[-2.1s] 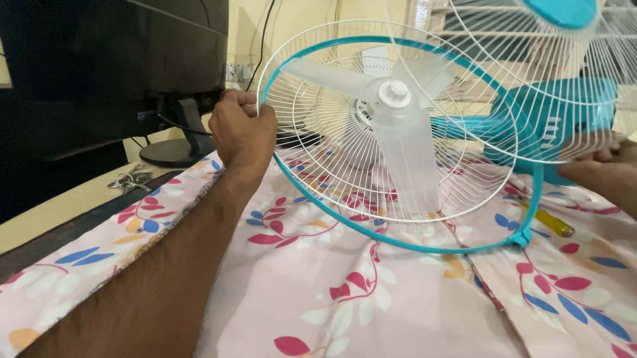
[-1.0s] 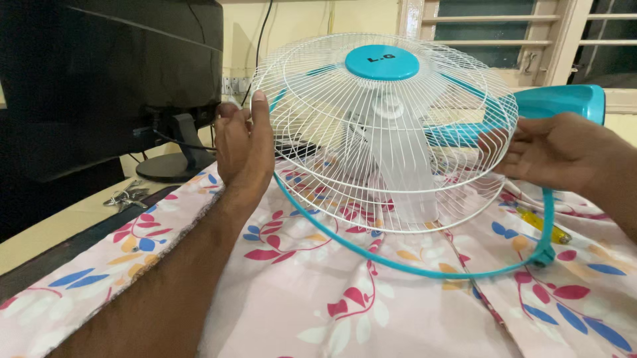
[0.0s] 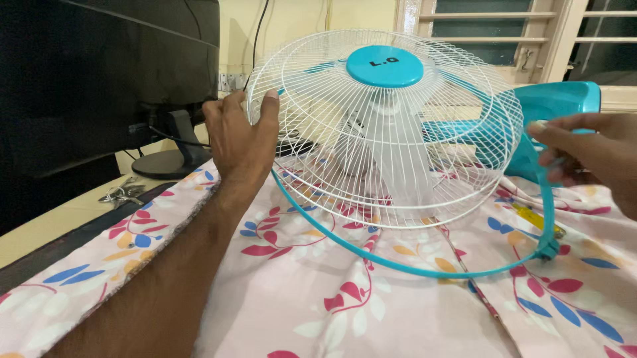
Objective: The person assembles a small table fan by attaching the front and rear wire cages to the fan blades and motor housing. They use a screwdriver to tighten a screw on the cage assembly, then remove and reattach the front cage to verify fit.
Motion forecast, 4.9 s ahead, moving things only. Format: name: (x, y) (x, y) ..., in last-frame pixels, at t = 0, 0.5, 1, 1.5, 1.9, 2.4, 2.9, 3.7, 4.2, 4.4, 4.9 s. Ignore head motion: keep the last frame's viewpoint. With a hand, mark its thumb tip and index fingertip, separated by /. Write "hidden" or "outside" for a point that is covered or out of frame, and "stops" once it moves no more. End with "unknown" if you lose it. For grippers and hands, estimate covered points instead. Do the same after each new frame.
teal plastic cage clamp ring: (408, 167) (407, 167) (385, 155) (379, 142) (382, 143) (383, 142) (383, 141) (383, 142) (389, 140) stops
yellow-handled screwdriver: (533, 218) (533, 218) (533, 218) (538, 232) (520, 236) (513, 229) (515, 231) (513, 235) (514, 230) stops
left hand: (274, 96)/(243, 98) (437, 118)/(440, 90) (493, 248)/(499, 230) (452, 255)/(437, 232) (444, 252)/(437, 241) (454, 250)/(442, 241) (457, 259)/(454, 237) (458, 254)/(456, 233) (460, 246)/(459, 229) (459, 247)/(457, 232) (456, 251)/(456, 231)
right hand: (535, 132)/(556, 141) (545, 211)/(531, 226) (550, 240)/(555, 230) (545, 211)/(529, 222) (510, 223)/(511, 234) (506, 223)/(509, 232) (513, 228)/(510, 234) (508, 221)/(515, 247) (515, 210)/(523, 240) (516, 214)/(529, 246) (516, 212)/(521, 241)

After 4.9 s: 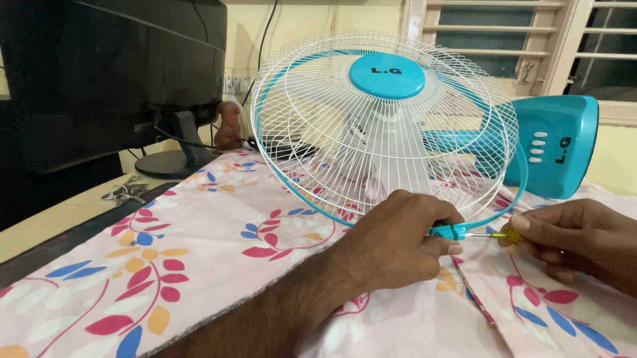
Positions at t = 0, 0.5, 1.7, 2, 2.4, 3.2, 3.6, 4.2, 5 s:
yellow-handled screwdriver: (512, 236) (517, 228) (520, 228) (510, 239) (516, 236) (523, 229) (513, 230) (501, 231) (501, 246)
left hand: (456, 254)/(456, 235) (456, 258)/(454, 238) (451, 249)/(454, 237) (450, 248)/(452, 236) (452, 249)/(452, 235) (451, 250)/(453, 241) (438, 242)/(445, 230) (415, 245)/(427, 232) (419, 242)/(426, 229)
right hand: (515, 219)/(519, 247) (512, 228)/(511, 223) (509, 234)/(519, 223) (514, 229)/(517, 226) (513, 230)/(517, 224) (512, 236)/(516, 216) (507, 231)/(507, 214) (470, 232)/(477, 235) (461, 251)/(466, 238)

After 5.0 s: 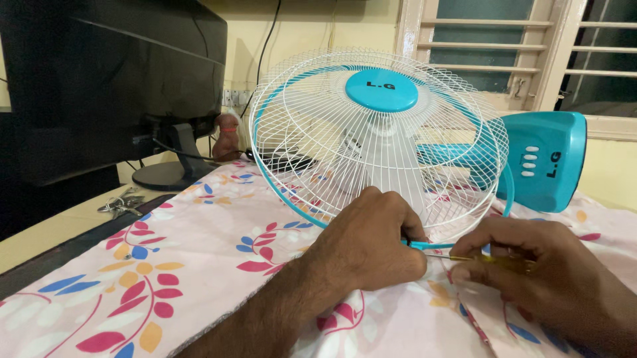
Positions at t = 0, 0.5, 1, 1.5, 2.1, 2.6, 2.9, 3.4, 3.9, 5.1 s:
white wire front fan cage with teal logo hub: (379, 135) (379, 135) (379, 135) (379, 135) (373, 140) (342, 92) (323, 118) (317, 136) (355, 72) (515, 111)
teal plastic cage clamp ring: (383, 156) (383, 156) (377, 161) (376, 176) (376, 176) (376, 176) (376, 176) (376, 176) (376, 176) (390, 193)
yellow-handled screwdriver: (488, 262) (521, 252) (553, 269) stops
left hand: (410, 256)/(417, 243) (413, 255)/(420, 246) (409, 269)/(417, 258) (320, 151)/(323, 143) (290, 132)/(249, 123) (268, 120)/(242, 104) (238, 132)/(224, 125) (263, 141)/(258, 131) (208, 122)/(193, 127) (252, 161)/(250, 167)
right hand: (452, 265)/(457, 252) (494, 267)/(495, 258) (529, 229)/(516, 202) (518, 171)/(508, 179) (483, 138)/(475, 156) (465, 75)/(458, 74) (412, 73)/(408, 76) (392, 96)/(380, 103) (482, 71)/(461, 64) (601, 151)/(575, 151)

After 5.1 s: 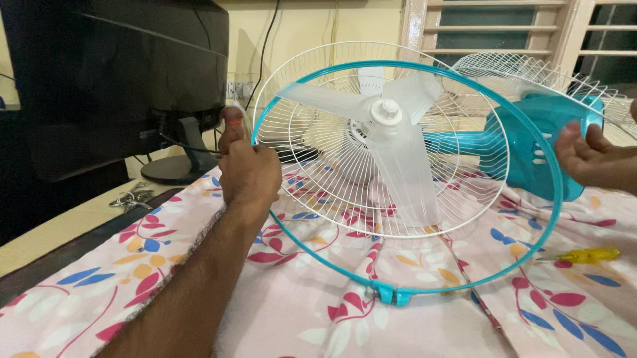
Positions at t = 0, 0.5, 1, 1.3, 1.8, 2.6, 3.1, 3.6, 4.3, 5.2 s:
teal plastic cage clamp ring: (406, 177) (388, 166) (379, 138) (376, 135) (376, 132) (376, 132) (374, 133) (376, 131) (376, 132) (377, 138)
left hand: (261, 147)/(259, 154) (261, 139)/(254, 144) (258, 121)/(241, 123) (261, 123)/(251, 127) (257, 114)/(246, 110) (252, 110)/(245, 107) (252, 112)/(251, 121) (254, 114)/(250, 121) (252, 116)/(248, 123) (256, 116)/(250, 108)
right hand: (626, 131)/(598, 132) (507, 148)/(507, 153) (494, 123)/(520, 81) (489, 113)/(501, 76) (480, 98)/(471, 75) (484, 96)/(467, 69) (478, 93)/(465, 70) (475, 88)/(464, 70) (473, 91)/(459, 72) (476, 99)/(467, 86)

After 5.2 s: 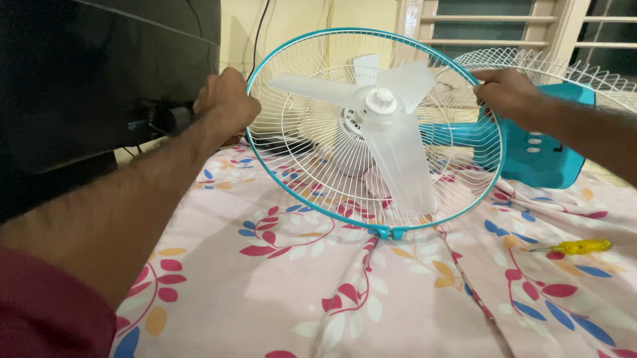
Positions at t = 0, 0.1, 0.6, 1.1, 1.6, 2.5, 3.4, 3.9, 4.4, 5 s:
left hand: (250, 105)/(244, 97) (253, 104)/(247, 97) (253, 105)/(252, 100) (285, 167)/(262, 165) (313, 195)/(314, 205) (316, 184)/(310, 213) (247, 127)/(245, 130) (252, 121)/(251, 145) stops
right hand: (477, 89)/(468, 76) (477, 89)/(475, 85) (475, 93)/(477, 95) (486, 121)/(487, 126) (482, 190)/(479, 203) (485, 178)/(484, 196) (503, 156)/(499, 163) (508, 92)/(514, 81) (469, 78)/(471, 71) (466, 77)/(469, 73)

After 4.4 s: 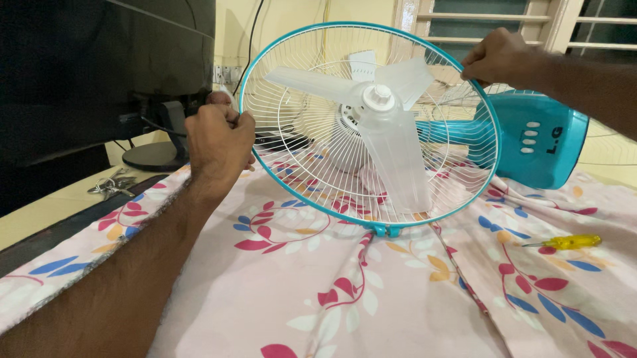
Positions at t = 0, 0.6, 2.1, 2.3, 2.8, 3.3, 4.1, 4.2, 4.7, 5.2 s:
white wire front fan cage with teal logo hub: (527, 94) (527, 94) (527, 94) (527, 94) (527, 94) (527, 94) (527, 94) (527, 94) (527, 94) (547, 86)
left hand: (248, 114)/(246, 137) (247, 117)/(245, 139) (261, 131)/(251, 136) (264, 134)/(251, 131) (263, 134)/(251, 133) (272, 149)/(253, 137) (271, 140)/(252, 135) stops
right hand: (464, 76)/(466, 69) (461, 75)/(464, 71) (496, 187)/(487, 165) (500, 160)/(493, 165) (501, 168)/(490, 172) (485, 218)/(474, 199) (489, 198)/(481, 165) (509, 160)/(523, 153) (628, 98)/(614, 113) outside/(621, 80)

